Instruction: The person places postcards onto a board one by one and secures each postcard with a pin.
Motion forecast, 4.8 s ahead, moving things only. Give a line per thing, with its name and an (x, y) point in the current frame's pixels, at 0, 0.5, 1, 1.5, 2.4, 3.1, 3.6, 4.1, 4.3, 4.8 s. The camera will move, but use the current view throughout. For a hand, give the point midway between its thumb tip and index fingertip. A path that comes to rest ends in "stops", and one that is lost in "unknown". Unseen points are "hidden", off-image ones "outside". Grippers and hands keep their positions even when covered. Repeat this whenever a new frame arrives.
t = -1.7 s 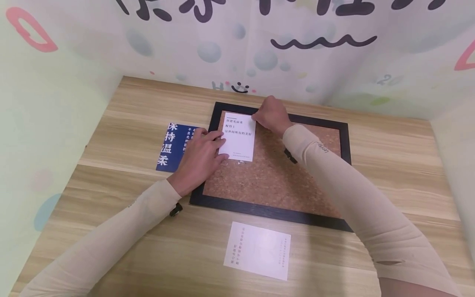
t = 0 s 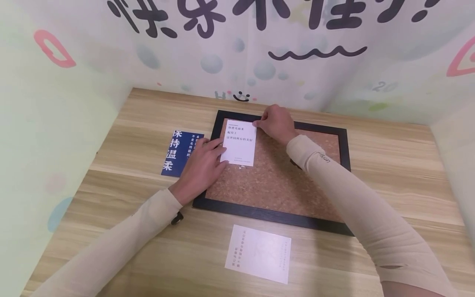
dark blue postcard with white characters: (180, 153) (180, 153) (180, 153) (180, 153) (183, 155) (180, 156) (175, 162) (170, 162) (167, 156) (196, 162)
left hand: (226, 156) (222, 158) (212, 153) (195, 143) (188, 140) (178, 138) (167, 141) (153, 141) (149, 139) (172, 155)

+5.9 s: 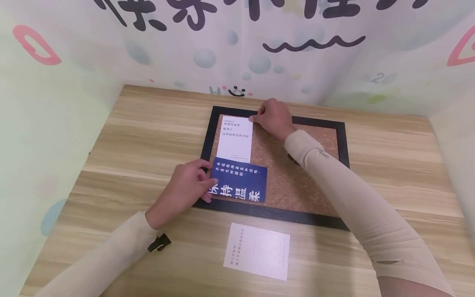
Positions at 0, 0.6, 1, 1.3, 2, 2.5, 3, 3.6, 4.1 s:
left hand: (215, 176) (218, 182) (218, 182) stops

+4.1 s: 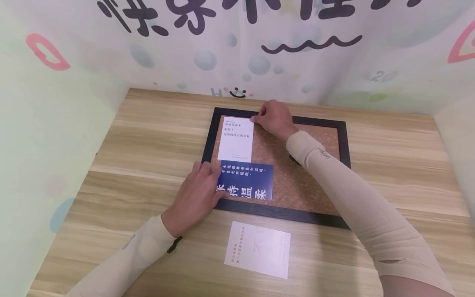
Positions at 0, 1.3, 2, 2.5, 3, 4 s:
right hand: (256, 121) (327, 159) (347, 169) (355, 173) (363, 178) (367, 194)

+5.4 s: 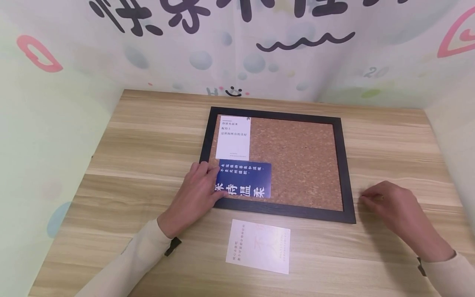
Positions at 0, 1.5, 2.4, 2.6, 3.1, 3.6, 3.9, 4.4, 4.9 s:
small metal pin: (361, 198) (343, 185) (317, 176) (308, 174) (289, 170) (281, 166) (273, 165) (268, 164) (268, 164)
right hand: (361, 199) (344, 186) (317, 177) (307, 178) (288, 171) (280, 167) (274, 166) (270, 164) (270, 164)

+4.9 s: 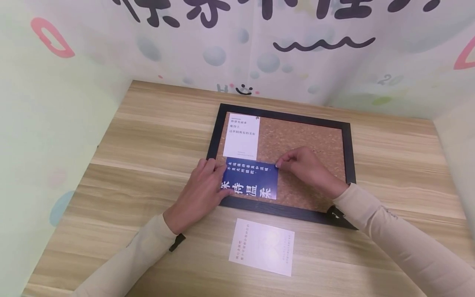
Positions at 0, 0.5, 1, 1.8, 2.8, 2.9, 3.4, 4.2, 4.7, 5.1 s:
left hand: (228, 179) (228, 179) (228, 179) (228, 180) (228, 180) (229, 180) (228, 179) (234, 190) (241, 208) (244, 222)

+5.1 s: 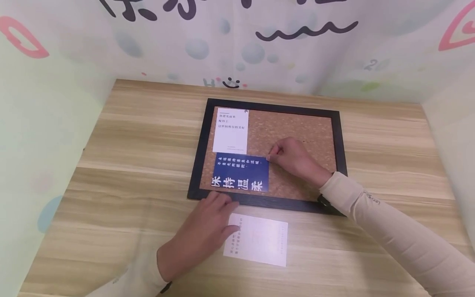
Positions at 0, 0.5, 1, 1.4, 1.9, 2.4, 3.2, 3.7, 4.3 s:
pale pink postcard with gold text: (256, 239) (256, 239) (256, 239) (256, 239) (257, 240) (258, 240) (256, 240) (255, 224) (242, 182)
left hand: (237, 216) (236, 224) (235, 231) (235, 232) (237, 230) (240, 225) (238, 220) (235, 207) (217, 171)

